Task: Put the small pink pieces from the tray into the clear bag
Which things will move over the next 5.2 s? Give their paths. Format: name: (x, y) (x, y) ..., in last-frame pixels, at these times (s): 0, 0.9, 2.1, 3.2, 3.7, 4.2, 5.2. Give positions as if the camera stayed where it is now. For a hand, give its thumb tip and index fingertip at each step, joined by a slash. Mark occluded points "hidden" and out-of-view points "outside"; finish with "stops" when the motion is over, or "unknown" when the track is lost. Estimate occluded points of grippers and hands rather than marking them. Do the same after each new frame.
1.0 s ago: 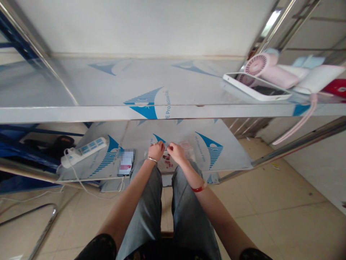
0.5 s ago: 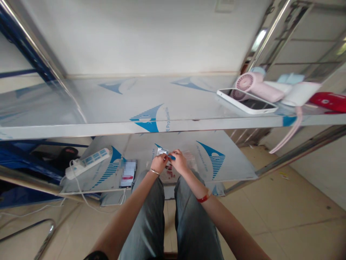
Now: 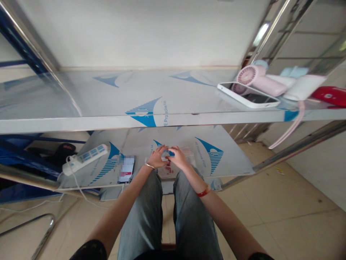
left hand: (166, 162)/(168, 147) (167, 155)/(165, 150) (165, 160)/(162, 154) stops

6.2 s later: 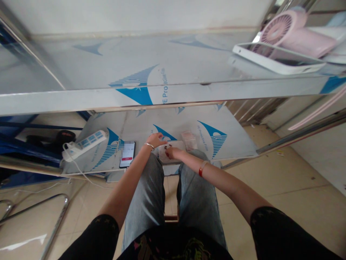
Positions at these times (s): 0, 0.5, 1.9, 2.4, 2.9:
right hand: (170, 156)/(167, 156) (170, 157)/(168, 157) (176, 153)/(174, 151) unknown

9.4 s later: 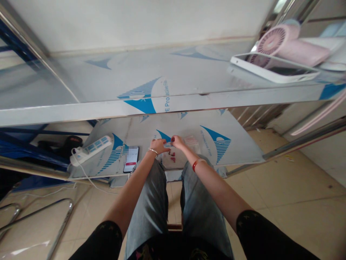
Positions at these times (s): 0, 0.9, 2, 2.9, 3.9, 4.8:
left hand: (170, 150)/(166, 145) (169, 142)/(162, 143) stops
right hand: (172, 143)/(171, 141) (166, 149)/(164, 140) (170, 137)/(170, 138) (174, 137)/(174, 137) (171, 138)/(171, 139) (169, 139)/(169, 140)

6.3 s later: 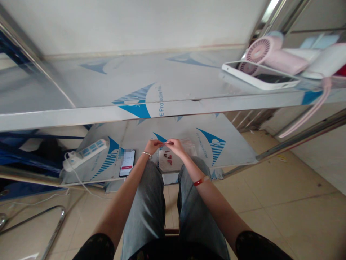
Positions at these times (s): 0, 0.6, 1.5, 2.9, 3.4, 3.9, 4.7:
small clear plastic bag: (164, 146) (164, 148) (166, 151) (189, 150) (188, 150) (187, 150) hidden
left hand: (163, 145)/(164, 146) (163, 146)/(166, 146) (163, 145)/(164, 147) (149, 155)/(149, 152) (147, 154)/(149, 152) (148, 149)/(148, 147) (153, 138)/(154, 135)
right hand: (165, 144)/(165, 144) (165, 147)/(164, 149) (165, 147)/(170, 153) (191, 152)/(190, 151) (190, 150)/(188, 149) (190, 148)/(189, 148) (169, 143)/(171, 149)

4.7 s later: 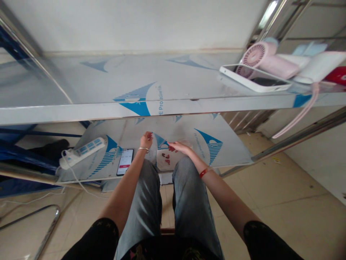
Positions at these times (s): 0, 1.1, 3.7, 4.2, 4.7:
small clear plastic bag: (153, 141) (161, 138) (162, 139) stops
left hand: (151, 138)/(153, 134) (160, 140)/(160, 139) (165, 139)/(164, 136) (164, 140)/(164, 139) unknown
right hand: (167, 143)/(169, 149) (162, 137)/(163, 140) (165, 140)/(166, 143) (166, 138)/(166, 141) (165, 139)/(162, 140)

